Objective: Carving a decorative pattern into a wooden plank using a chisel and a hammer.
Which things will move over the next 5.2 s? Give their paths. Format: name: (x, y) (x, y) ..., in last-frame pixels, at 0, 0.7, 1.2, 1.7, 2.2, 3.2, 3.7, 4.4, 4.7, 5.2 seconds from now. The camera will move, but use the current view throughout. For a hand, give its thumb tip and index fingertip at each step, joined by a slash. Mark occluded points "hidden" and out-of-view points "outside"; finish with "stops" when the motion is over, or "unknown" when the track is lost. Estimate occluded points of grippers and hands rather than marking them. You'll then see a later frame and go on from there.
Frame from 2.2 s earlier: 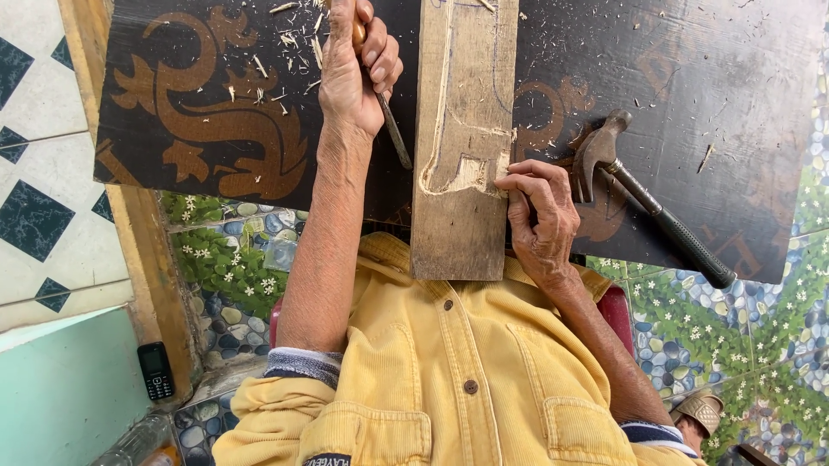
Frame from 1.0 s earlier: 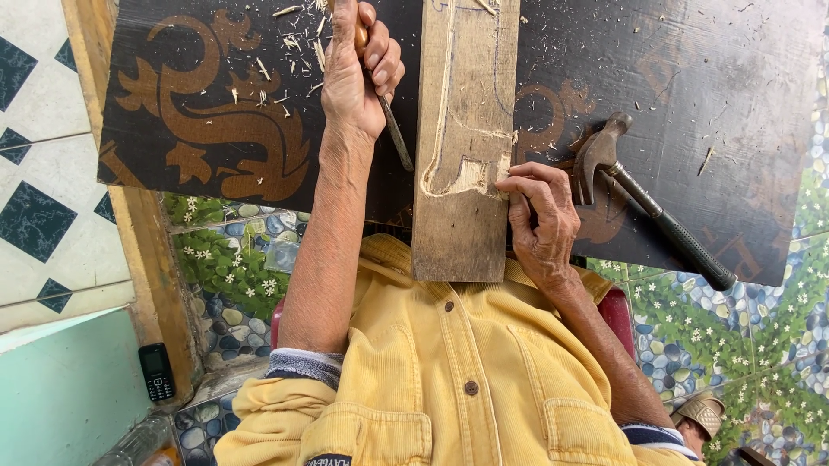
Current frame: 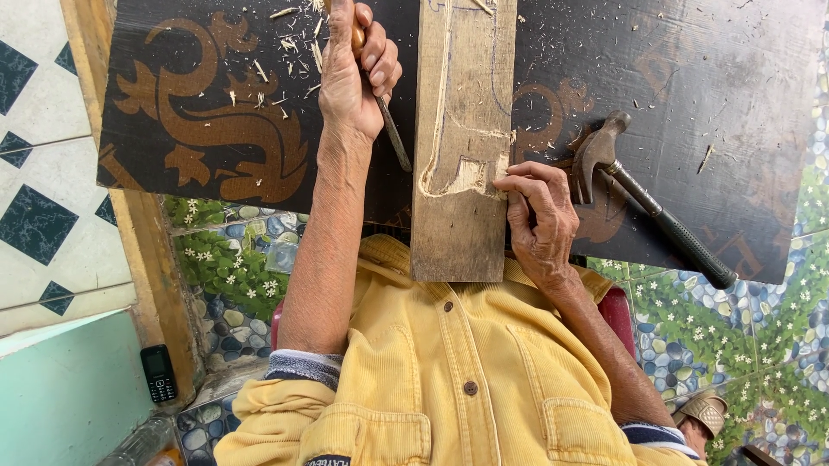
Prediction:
right hand: (514, 187)/(500, 184) (514, 187)/(497, 183) (490, 249)/(466, 210) (481, 252)/(454, 224) (507, 196)/(503, 170) (504, 192)/(495, 177) stops

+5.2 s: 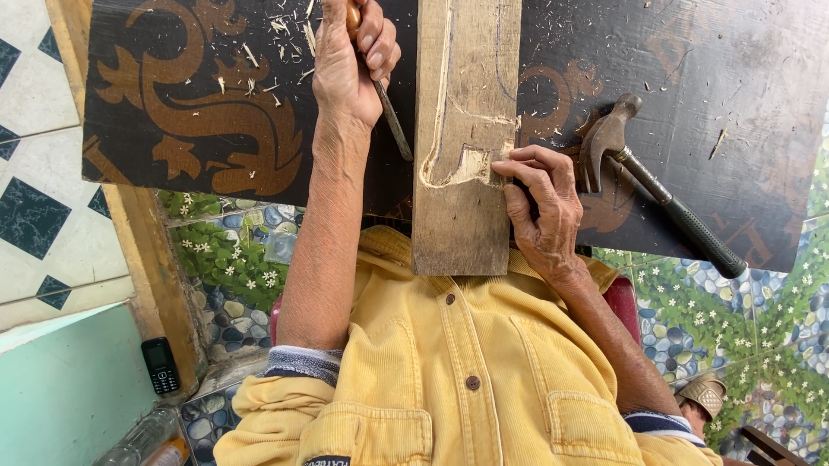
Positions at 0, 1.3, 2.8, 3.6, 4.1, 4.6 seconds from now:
left hand: outside/(358, 20) outside/(348, 33) outside/(362, 2) stops
right hand: (511, 180)/(500, 164) (510, 180)/(497, 165) (522, 176)/(518, 157) (526, 163)/(523, 166) (521, 166)/(521, 169) (520, 168)/(520, 171)

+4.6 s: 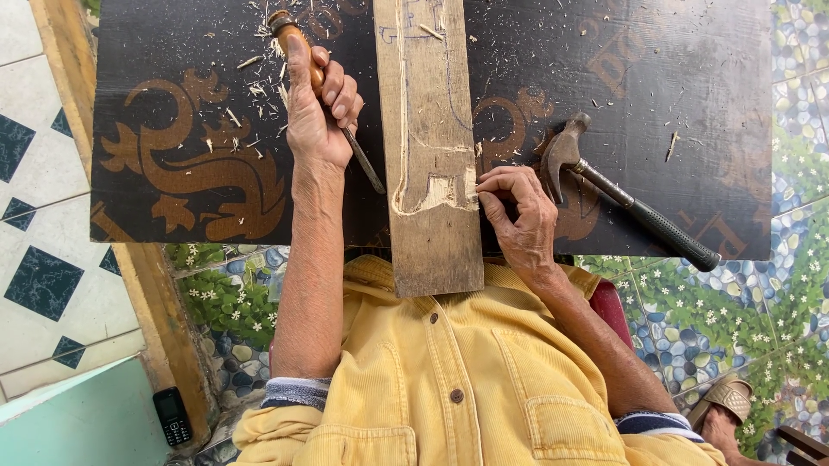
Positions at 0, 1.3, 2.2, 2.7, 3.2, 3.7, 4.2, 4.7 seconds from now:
right hand: (482, 189)/(483, 191) (486, 194)/(456, 183) (487, 197)/(477, 170) (497, 202)/(462, 175) (496, 202)/(467, 169) (496, 213)/(453, 189) (506, 204)/(478, 154) (493, 195)/(463, 160)

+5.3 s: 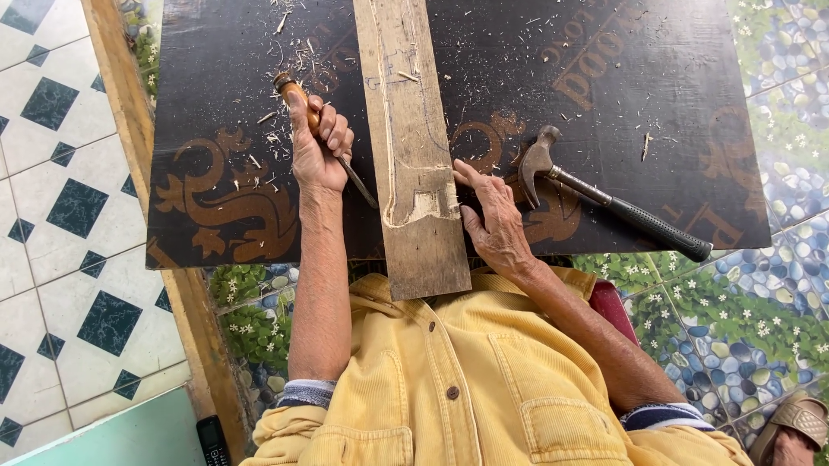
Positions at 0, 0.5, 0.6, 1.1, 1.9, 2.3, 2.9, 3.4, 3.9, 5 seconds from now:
wooden-handled chisel: (329, 141) (320, 142) (320, 144) (316, 144) (406, 123) (413, 120) (404, 134) (374, 168) (327, 224) (133, 376)
left hand: (287, 94)/(318, 104) (279, 100)/(307, 108) (279, 101)/(306, 107) (276, 105)/(300, 110) (413, 90)/(420, 100) (415, 88)/(420, 107) (402, 107)/(414, 119) (371, 150)/(377, 152) (305, 212)/(327, 222) outside/(90, 450)
right hand: (464, 205)/(459, 161) (453, 215)/(451, 168) (452, 216)/(451, 169) (454, 207)/(449, 168) (452, 205)/(444, 178) (455, 206)/(445, 178) (456, 208)/(444, 177) (456, 211)/(445, 180) (455, 206)/(443, 180) (473, 210)/(454, 203)

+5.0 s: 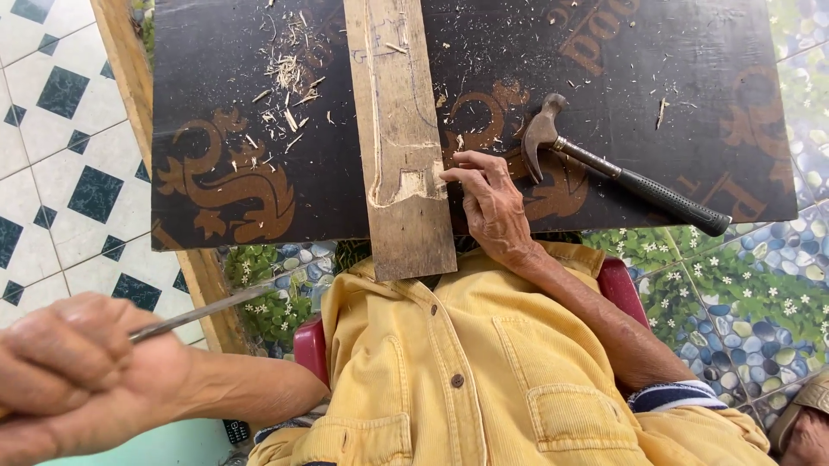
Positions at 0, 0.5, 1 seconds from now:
wooden-handled chisel: (104, 347) (41, 390) (27, 398)
left hand: outside/(66, 416) outside/(27, 446) outside/(21, 452)

